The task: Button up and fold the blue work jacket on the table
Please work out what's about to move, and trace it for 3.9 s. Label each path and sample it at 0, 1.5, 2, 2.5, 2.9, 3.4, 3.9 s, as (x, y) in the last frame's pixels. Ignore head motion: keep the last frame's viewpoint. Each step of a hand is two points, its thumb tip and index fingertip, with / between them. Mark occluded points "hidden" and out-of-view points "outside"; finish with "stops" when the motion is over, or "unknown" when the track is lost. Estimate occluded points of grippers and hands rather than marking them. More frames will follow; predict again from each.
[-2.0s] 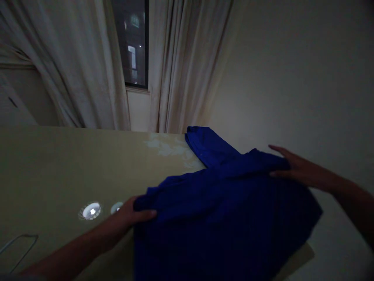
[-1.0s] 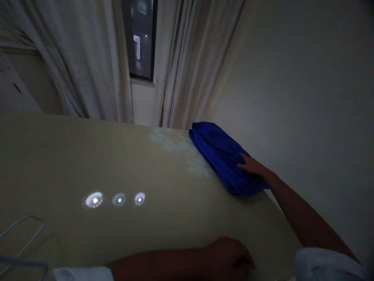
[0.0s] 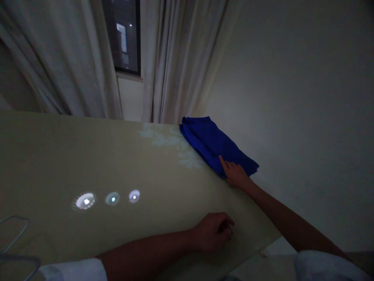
blue work jacket with reflective stripes: (219, 144) (50, 125) (30, 125) (167, 178) (174, 191) (172, 195) (175, 164)
left hand: (229, 236)/(235, 227) (76, 121)/(64, 118) (106, 121)/(108, 125) (159, 158)/(161, 145) (93, 143)/(69, 140) (99, 133)/(91, 127) (138, 130)/(131, 126)
right hand: (227, 174)/(221, 155) (120, 133)/(132, 128) (145, 157)/(148, 146) (194, 146)/(192, 147) (216, 169)/(218, 161) (216, 168)/(219, 163) (214, 140)/(218, 134)

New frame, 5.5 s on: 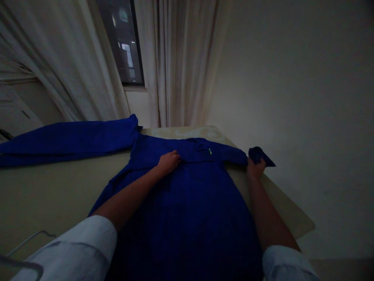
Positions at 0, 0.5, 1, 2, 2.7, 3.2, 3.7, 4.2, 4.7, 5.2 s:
blue work jacket with reflective stripes: (181, 203) (172, 201) (173, 195) (173, 200) (171, 203) (166, 204) (170, 200) (168, 190) (167, 197) (172, 200)
right hand: (248, 159)/(259, 158) (235, 147)/(241, 143) (199, 144)/(198, 139) (198, 203)/(197, 179) (177, 197)/(177, 188) (170, 206)/(170, 183) (171, 178)/(174, 165) (169, 136)/(169, 128) (167, 148)/(168, 146) (177, 209)/(180, 211)

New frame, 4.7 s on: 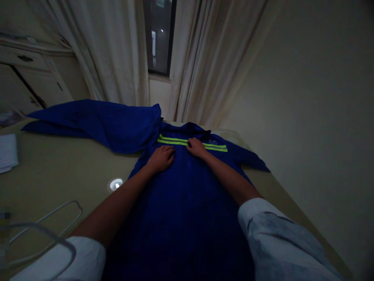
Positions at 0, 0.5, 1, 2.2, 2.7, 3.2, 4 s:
blue work jacket with reflective stripes: (181, 195) (189, 200) (190, 200) (190, 191) (188, 192) (188, 186) (188, 188)
left hand: (173, 156)/(176, 151) (173, 156)/(175, 151) (179, 176)/(185, 171) (141, 143)/(131, 134) unknown
right hand: (188, 144)/(188, 143) (196, 213)/(198, 215) outside/(203, 260) (213, 156)/(212, 152) (220, 161)/(219, 159) (210, 142)/(214, 130) (187, 136)/(185, 137)

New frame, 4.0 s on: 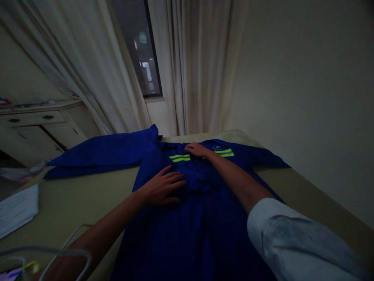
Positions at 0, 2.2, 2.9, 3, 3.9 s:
blue work jacket with reflective stripes: (196, 207) (201, 206) (204, 209) stops
left hand: (176, 197)/(185, 184) (157, 160)/(145, 151) (184, 161)/(175, 153) (186, 163)/(178, 156) (219, 163)/(215, 152)
right hand: (185, 149)/(184, 151) (252, 150)/(254, 146) (264, 160)/(281, 154) unknown

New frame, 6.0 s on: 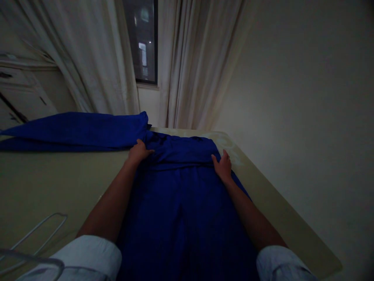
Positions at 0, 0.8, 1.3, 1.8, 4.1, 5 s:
blue work jacket with reflective stripes: (184, 199) (179, 200) (179, 199) (178, 190) (176, 162) (219, 179)
left hand: (154, 150)/(143, 143) (149, 141)/(143, 138) (150, 150)/(145, 147) (163, 173)/(160, 167) (146, 153)/(141, 153) (139, 152)/(137, 149)
right hand: (211, 154)/(222, 149) (216, 154)/(221, 150) (214, 152)/(221, 146) (190, 162)/(193, 160) (217, 165)/(224, 153) (217, 206)/(199, 196)

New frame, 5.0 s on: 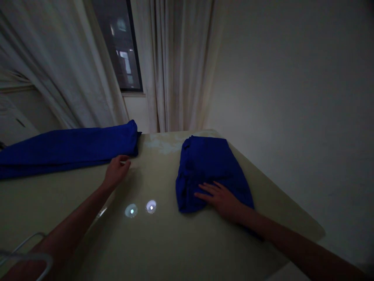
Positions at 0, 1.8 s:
blue work jacket with reflective stripes: (212, 173) (230, 158)
folded blue work garment: (70, 148) (139, 184)
right hand: (214, 200)/(196, 193) (181, 161)/(183, 156)

